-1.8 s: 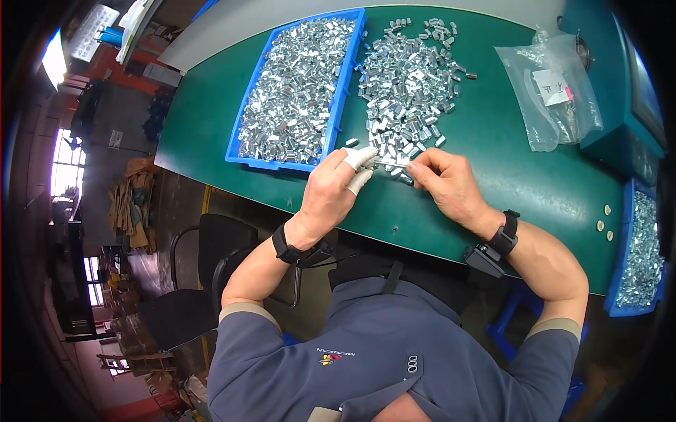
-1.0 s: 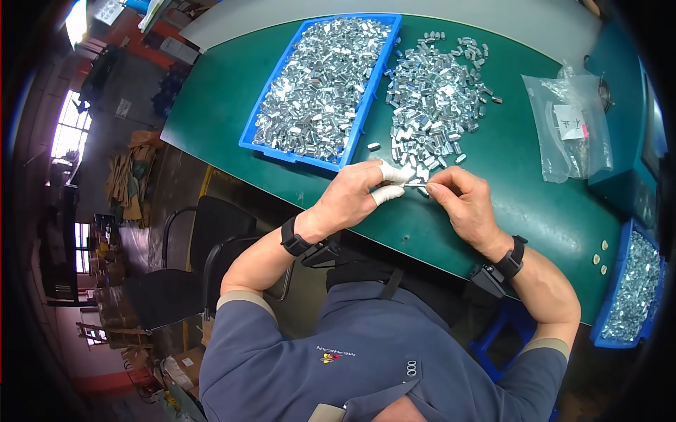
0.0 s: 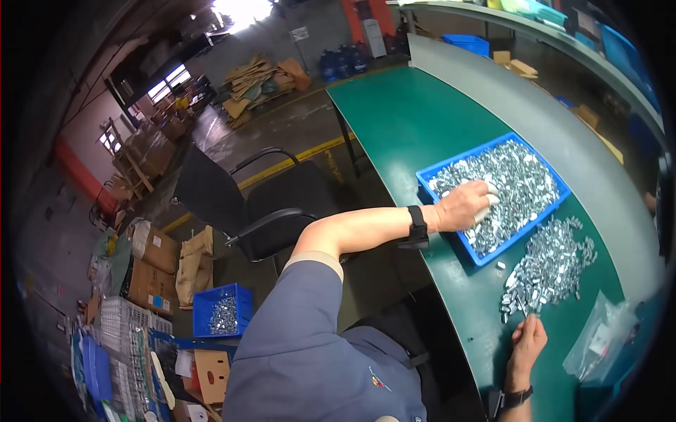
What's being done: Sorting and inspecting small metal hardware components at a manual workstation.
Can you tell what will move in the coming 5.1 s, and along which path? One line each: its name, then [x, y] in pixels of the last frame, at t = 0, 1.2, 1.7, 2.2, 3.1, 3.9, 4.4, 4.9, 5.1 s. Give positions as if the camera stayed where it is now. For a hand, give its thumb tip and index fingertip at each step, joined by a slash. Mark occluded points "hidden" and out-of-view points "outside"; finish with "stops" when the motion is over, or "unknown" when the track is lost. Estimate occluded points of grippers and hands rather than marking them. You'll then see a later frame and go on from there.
thin metal gauge pin: [525, 314] [518, 314] [517, 313] [513, 313] [516, 312] [517, 310] [518, 309] [510, 309] [511, 308]
left hand: [489, 216]/[498, 205] [505, 197]/[511, 194] [509, 184]/[514, 177] [514, 189]/[531, 182] [493, 189]/[510, 175] [468, 184]/[492, 181] [486, 200]/[508, 188] [511, 212]/[534, 211] [516, 225]/[538, 217]
right hand: [534, 315]/[521, 331] [527, 318]/[515, 330] [526, 316]/[513, 329] [521, 318]/[510, 329] [524, 315]/[512, 326] [526, 315]/[514, 327] [525, 312]/[513, 324] stops

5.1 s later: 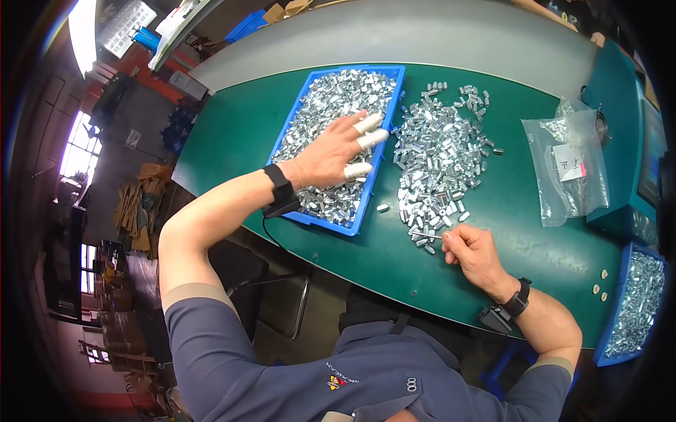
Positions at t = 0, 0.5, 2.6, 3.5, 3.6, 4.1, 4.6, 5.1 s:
small silver metal sleeve: hidden hidden [405, 227] [426, 237] [424, 239] hidden hidden hidden
small silver metal sleeve: [382, 208] [382, 208] [382, 208] [382, 208] [382, 208] [382, 208] [395, 213] [412, 220]
left hand: [368, 161]/[384, 131] [357, 126]/[374, 103] [399, 234]/[400, 221] [420, 241]/[426, 233] [417, 241]/[423, 233] [333, 188]/[335, 175] [385, 220]/[390, 207] [405, 222]/[408, 210]

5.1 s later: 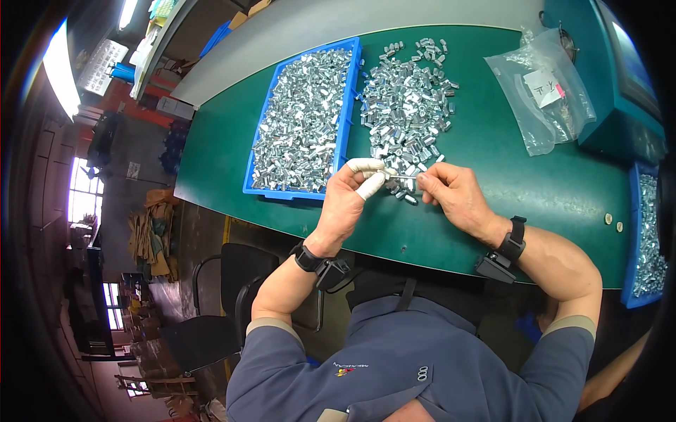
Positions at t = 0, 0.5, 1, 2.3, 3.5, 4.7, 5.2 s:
thin metal gauge pin: [406, 177] [405, 183] [409, 184] [409, 171] [402, 194] [409, 175] [412, 167]
small silver metal sleeve: [386, 173] [393, 182] [405, 184] hidden hidden hidden hidden
small silver metal sleeve: hidden hidden hidden [399, 201] [387, 194] hidden hidden
left hand: [381, 177]/[382, 165] [387, 187]/[388, 175] [400, 190]/[401, 181] [392, 210]/[399, 195] [387, 198]/[379, 191] [325, 174]/[320, 164] [406, 213]/[413, 196]
right hand: [419, 177]/[421, 191] [418, 177]/[424, 199] [416, 179]/[422, 199] [427, 164]/[426, 183] [415, 187]/[421, 201] [425, 167]/[427, 190] [430, 159]/[428, 181]

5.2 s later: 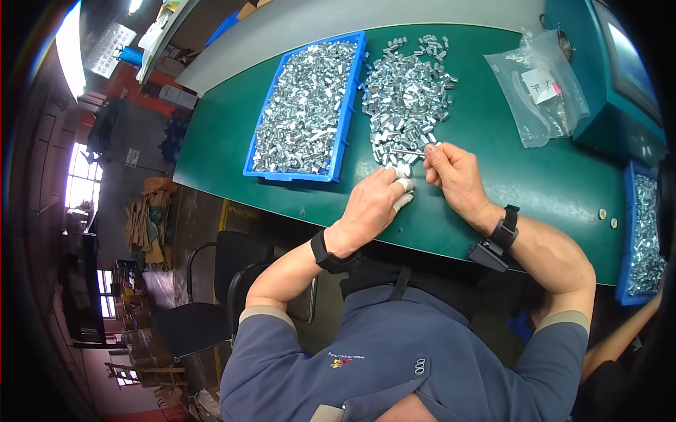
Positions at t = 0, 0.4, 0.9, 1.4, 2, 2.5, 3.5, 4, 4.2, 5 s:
thin metal gauge pin: [411, 153] [397, 173] [403, 172] [403, 176] [408, 157] [397, 171] [406, 173] [406, 166] [406, 164] [399, 169]
small silver metal sleeve: [410, 191] [378, 161] [393, 170] [395, 177] hidden hidden hidden hidden hidden hidden
small silver metal sleeve: hidden hidden hidden hidden [375, 163] [372, 159] [401, 174] hidden hidden hidden
small silver metal sleeve: hidden hidden hidden hidden hidden hidden hidden [367, 168] [367, 168] [383, 169]
left hand: [403, 200]/[410, 182] [370, 162]/[375, 153] [390, 176]/[388, 166] [387, 178]/[385, 169] [371, 167]/[371, 155] [370, 164]/[371, 157] [396, 176]/[396, 167] [303, 138]/[297, 129] [339, 156]/[338, 140] [378, 171]/[378, 161]
right hand: [428, 146]/[426, 168] [414, 166]/[417, 179] [415, 165]/[418, 181] [414, 168]/[417, 189] [425, 153]/[424, 173] [415, 164]/[418, 181] [414, 168]/[414, 180] [422, 157]/[424, 182] [421, 156]/[423, 180] [416, 165]/[416, 177]

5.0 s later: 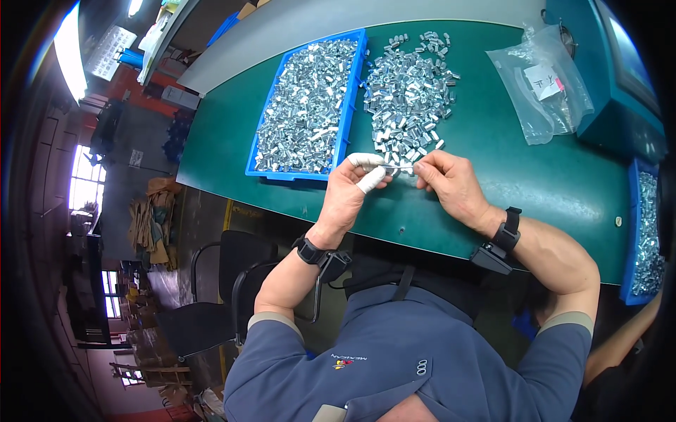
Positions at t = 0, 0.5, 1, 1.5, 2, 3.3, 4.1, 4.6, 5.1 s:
small silver metal sleeve: [384, 167] [403, 171] hidden hidden hidden hidden hidden hidden hidden
small silver metal sleeve: hidden hidden hidden hidden [385, 172] [404, 179] hidden hidden hidden
small silver metal sleeve: hidden hidden hidden hidden hidden hidden [391, 181] [386, 173] [404, 176]
left hand: [380, 169]/[379, 159] [399, 173]/[398, 163] [311, 155]/[306, 146] [389, 178]/[391, 165] [377, 180]/[379, 169] [401, 185]/[401, 175] [384, 187]/[385, 172] [384, 180]/[383, 171] [398, 184]/[401, 175]
right hand: [418, 163]/[418, 175] [415, 168]/[418, 189] [422, 157]/[421, 178] [422, 154]/[421, 176] [417, 163]/[419, 178] [410, 172]/[417, 194] [422, 156]/[421, 172] [417, 169]/[418, 179] [413, 173]/[421, 195]

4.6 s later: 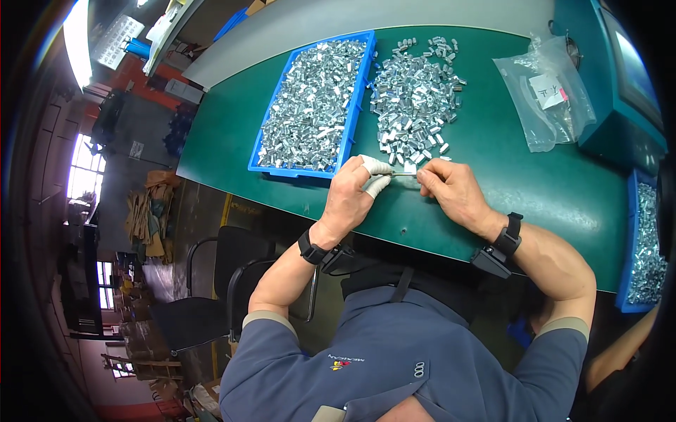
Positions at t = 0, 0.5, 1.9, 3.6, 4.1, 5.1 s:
thin metal gauge pin: [405, 174] [413, 176] [433, 142] [424, 179] [421, 183] [414, 186]
small silver metal sleeve: [391, 174] [408, 178] hidden hidden hidden hidden
left hand: [388, 181]/[388, 172] [402, 186]/[405, 176] [404, 182]/[406, 163] [408, 186]/[406, 181] [414, 188]/[415, 184] [406, 192]/[405, 183]
right hand: [422, 171]/[422, 181] [417, 175]/[424, 198] [448, 139]/[439, 162] [433, 162]/[435, 187] [421, 182]/[425, 197] [420, 176]/[427, 198]

